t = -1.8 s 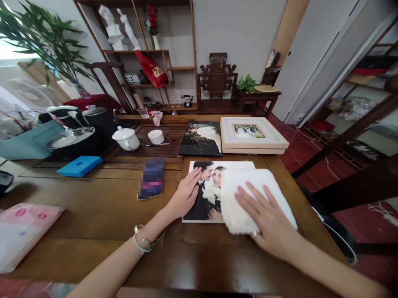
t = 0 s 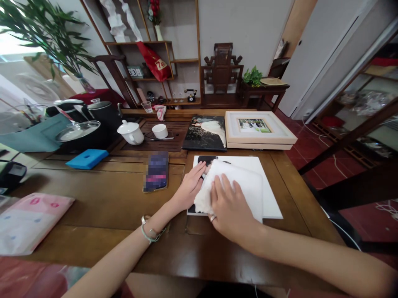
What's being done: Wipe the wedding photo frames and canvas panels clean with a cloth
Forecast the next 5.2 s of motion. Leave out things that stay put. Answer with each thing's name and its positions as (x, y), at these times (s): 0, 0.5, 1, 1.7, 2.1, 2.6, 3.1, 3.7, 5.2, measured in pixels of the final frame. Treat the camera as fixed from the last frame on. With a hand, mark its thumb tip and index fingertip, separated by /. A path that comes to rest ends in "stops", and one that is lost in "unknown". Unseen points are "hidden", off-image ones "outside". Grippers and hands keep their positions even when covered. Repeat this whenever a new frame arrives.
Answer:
white cleaning cloth: (231, 190) (239, 179) (208, 154) (229, 205) (234, 167) (232, 202) (233, 198) (261, 175) (248, 162)
right hand: (209, 212)/(210, 187) (225, 177)/(229, 181) (195, 147)/(208, 153) (223, 238)/(211, 204) (218, 186)/(216, 163) (236, 230)/(214, 199) (232, 228)/(217, 198) (249, 193)/(243, 176) (245, 174)/(236, 164)

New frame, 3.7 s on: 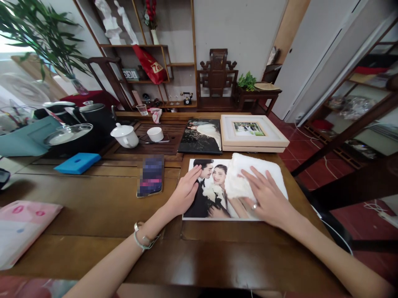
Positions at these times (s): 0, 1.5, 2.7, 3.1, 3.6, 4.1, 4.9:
white cleaning cloth: (255, 178) (242, 165) (225, 208) (234, 167) (235, 171) (225, 208) (231, 177)
right hand: (244, 197)/(238, 179) (239, 177)/(231, 167) (229, 241)/(212, 211) (228, 181)/(222, 171) (232, 184)/(224, 171) (223, 242)/(212, 209) (223, 195)/(215, 178)

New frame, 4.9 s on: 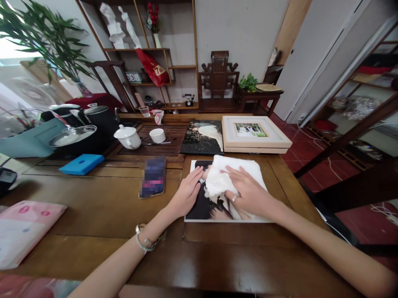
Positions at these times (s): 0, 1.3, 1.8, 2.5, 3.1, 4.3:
white cleaning cloth: (233, 178) (236, 163) (228, 194) (229, 196) (228, 217) (244, 173)
right hand: (225, 196)/(218, 179) (231, 168)/(227, 172) (228, 215)/(217, 198) (226, 218)/(216, 201) (234, 252)/(213, 223) (240, 186)/(231, 177)

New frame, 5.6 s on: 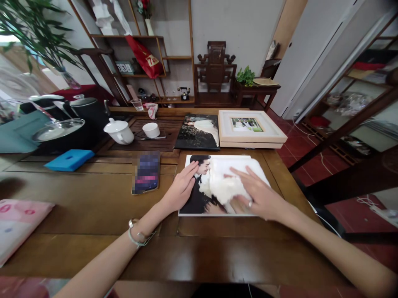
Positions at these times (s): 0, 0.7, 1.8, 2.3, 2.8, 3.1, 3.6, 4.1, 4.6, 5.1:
white cleaning cloth: (235, 181) (214, 207) (232, 173) (227, 161) (219, 196) (232, 159) (226, 181) (243, 197) (239, 157) (237, 194)
right hand: (234, 196)/(226, 185) (201, 229)/(199, 206) (224, 190)/(220, 182) (213, 170)/(213, 161) (211, 223)/(204, 199) (224, 169)/(221, 167) (224, 198)/(217, 186) (242, 227)/(229, 200) (234, 168)/(230, 164) (244, 219)/(230, 199)

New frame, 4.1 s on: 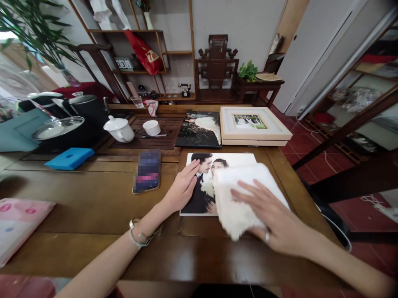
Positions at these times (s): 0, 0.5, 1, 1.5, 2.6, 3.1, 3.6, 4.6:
white cleaning cloth: (246, 197) (241, 156) (240, 194) (244, 192) (228, 171) (220, 197) (210, 157) (228, 181)
right hand: (245, 227)/(232, 200) (237, 167)/(232, 162) (247, 220)/(233, 199) (246, 220)/(234, 197) (217, 184)/(218, 176) (209, 216)/(206, 197) (195, 150)/(201, 160) (226, 196)/(219, 180)

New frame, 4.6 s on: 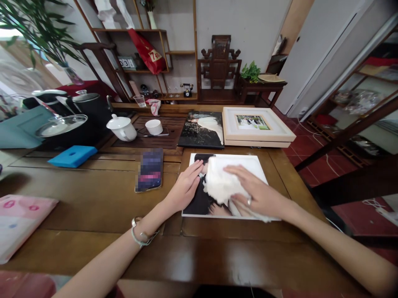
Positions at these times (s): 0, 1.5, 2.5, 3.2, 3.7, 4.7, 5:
white cleaning cloth: (231, 182) (244, 163) (254, 164) (251, 163) (242, 212) (248, 160) (230, 203)
right hand: (230, 197)/(223, 181) (240, 174)/(230, 161) (248, 177)/(240, 163) (245, 174)/(236, 162) (251, 243)/(230, 213) (239, 170)/(234, 163) (235, 232)/(216, 204)

